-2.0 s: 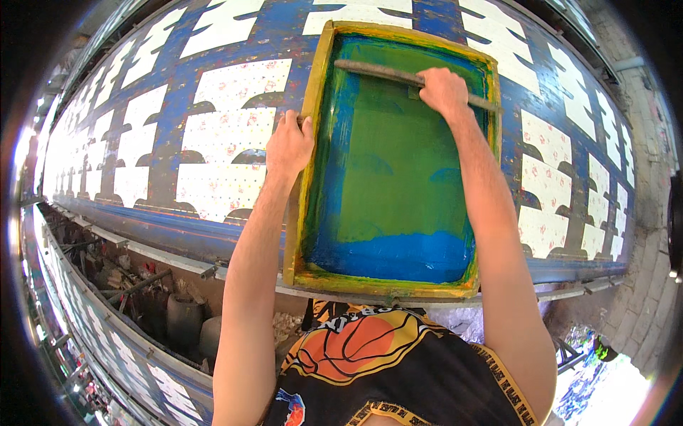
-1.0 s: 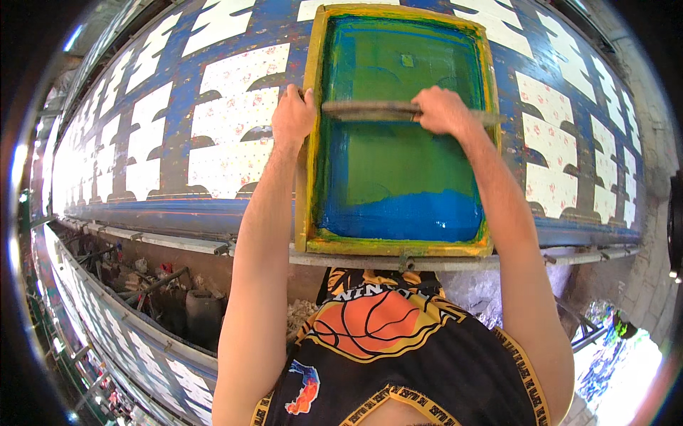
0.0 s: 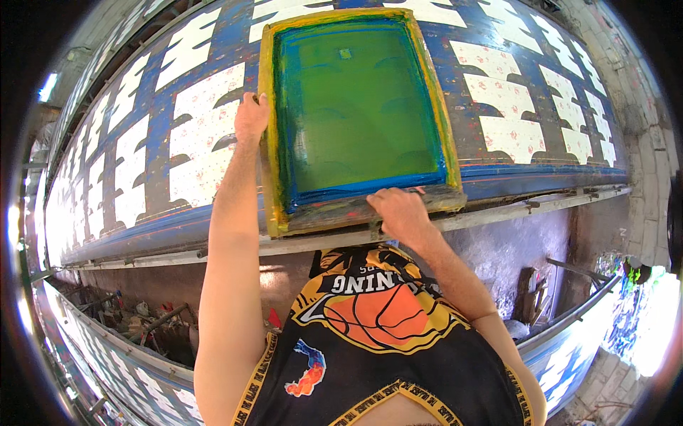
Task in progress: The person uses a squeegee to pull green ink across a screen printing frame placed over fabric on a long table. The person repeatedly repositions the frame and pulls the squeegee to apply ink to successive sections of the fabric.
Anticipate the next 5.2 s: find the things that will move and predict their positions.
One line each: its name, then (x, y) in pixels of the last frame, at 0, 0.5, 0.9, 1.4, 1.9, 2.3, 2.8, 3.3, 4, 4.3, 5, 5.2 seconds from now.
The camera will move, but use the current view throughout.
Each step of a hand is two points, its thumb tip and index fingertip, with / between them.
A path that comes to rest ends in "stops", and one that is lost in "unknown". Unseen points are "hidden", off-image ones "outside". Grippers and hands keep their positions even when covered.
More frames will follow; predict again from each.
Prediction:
yellow screen printing frame with green mesh: (355, 112) (349, 113) (359, 104) (396, 92) (498, 104) (503, 111) (483, 112) (490, 113) (494, 111) (495, 109) (492, 111) (490, 111)
paint-stained wooden squeegee: (378, 209) (363, 219) (373, 219) (408, 207) (515, 194) (518, 198) (532, 194) (526, 188) (527, 181) (524, 178) (492, 72) (481, 47)
left hand: (263, 95)/(252, 96) (255, 96)/(246, 100) (253, 99)/(243, 103) (270, 84)/(259, 88) (406, 68)/(386, 69) (420, 75)/(401, 73) (427, 77)/(408, 76) (434, 77)/(415, 73) (438, 78)/(420, 75) (438, 78)/(421, 74) (434, 80)/(419, 80) (432, 81)/(418, 81)
right hand: (379, 222)/(375, 203) (453, 175)/(462, 158) (442, 176)/(450, 159) (482, 159)/(487, 141) (552, 162)/(552, 148) (553, 169)/(554, 156) (548, 202)/(546, 183) (537, 196)/(529, 180) (540, 184)/(531, 171) (536, 182)/(527, 168) (501, 78)/(491, 69) (486, 51)/(480, 44)

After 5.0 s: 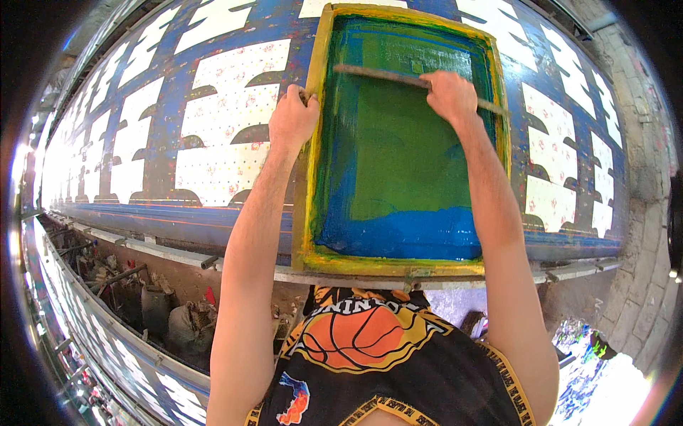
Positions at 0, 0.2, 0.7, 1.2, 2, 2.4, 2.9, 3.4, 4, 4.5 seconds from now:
yellow screen printing frame with green mesh: (406, 138) (403, 138) (404, 139) (407, 143) (410, 142) (406, 134) (416, 138) (423, 136) (529, 160) (555, 173)
paint-stained wooden squeegee: (423, 83) (423, 48) (420, 27) (420, 133) (411, 254) (419, 272) (404, 262) (403, 262) (515, 259) (541, 262)
left hand: (313, 97)/(300, 96) (309, 98)/(296, 98) (307, 99)/(292, 99) (311, 94)/(297, 94) (313, 89)/(299, 85) (306, 88)/(289, 87) (298, 88)/(281, 90) (294, 88)/(279, 89) (433, 82)/(412, 78) (494, 115)/(476, 105)
right hand: (434, 93)/(423, 79) (428, 53)/(423, 44) (426, 30)/(427, 24) (437, 140)/(433, 135) (430, 264)/(418, 245) (432, 283)/(434, 251) (482, 227)/(497, 206) (496, 230)/(505, 211) (570, 226)/(573, 212) (578, 237)/(583, 221)

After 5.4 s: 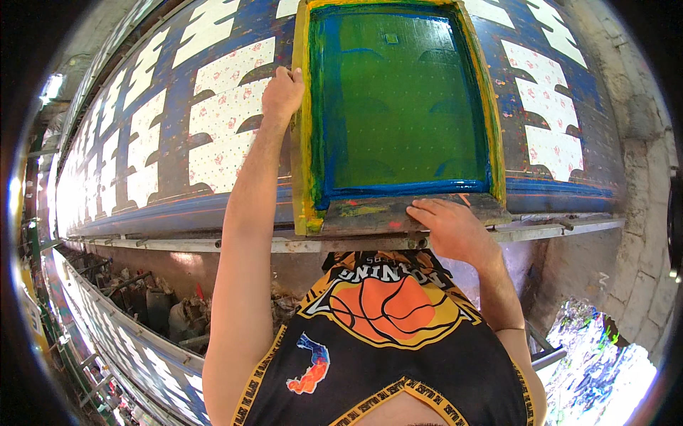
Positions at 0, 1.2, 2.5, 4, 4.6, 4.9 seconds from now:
paint-stained wooden squeegee: (414, 215) (412, 206) (387, 22) (413, 191) (418, 219) (392, 220)
right hand: (431, 230)/(413, 209) (436, 211)/(419, 193) (394, 27)/(394, 22) (432, 200)/(417, 183) (425, 246)/(422, 213) (499, 171)/(508, 153)

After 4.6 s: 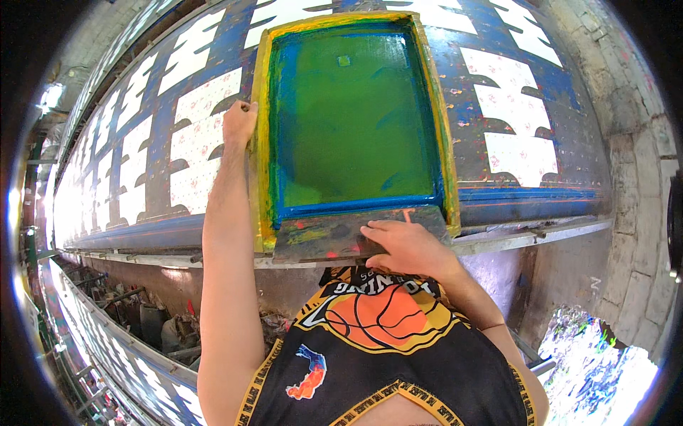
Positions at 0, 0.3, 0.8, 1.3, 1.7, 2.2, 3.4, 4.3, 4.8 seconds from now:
yellow screen printing frame with green mesh: (353, 122) (349, 123) (353, 122) (394, 106) (497, 113) (515, 122) (502, 129) stops
paint-stained wooden squeegee: (363, 235) (355, 238) (361, 236) (406, 226) (513, 218) (525, 222) (533, 211) (531, 202) (505, 94)
left hand: (255, 103)/(248, 107) (252, 105)/(244, 110) (252, 106)/(244, 111) (273, 88)/(264, 94) (394, 79)/(380, 79) (424, 87)/(409, 85) (437, 88)/(421, 86) stops
right hand: (371, 262)/(367, 229) (452, 183)/(463, 163) (443, 193)/(452, 170) (487, 177)/(493, 156) (559, 178)/(560, 163) (566, 190)/(567, 175) (545, 216)/(537, 201) (541, 209)/(537, 191) (520, 100)/(508, 92)

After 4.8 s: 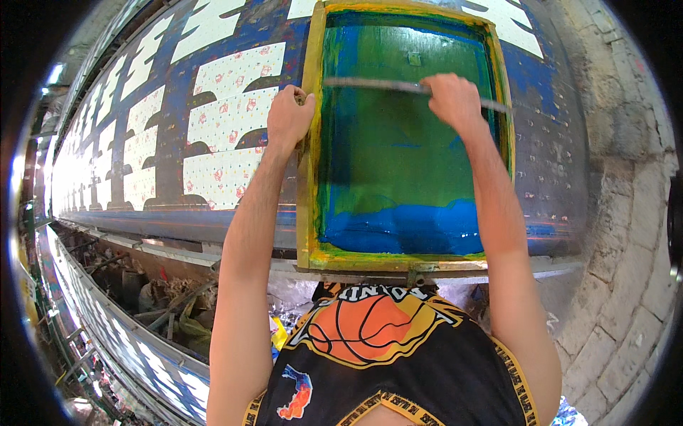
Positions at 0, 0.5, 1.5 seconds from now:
paint-stained wooden squeegee: (418, 88) (413, 26) (420, 212)
right hand: (440, 97)/(424, 85) (419, 27)/(426, 20) (441, 221)/(428, 208)

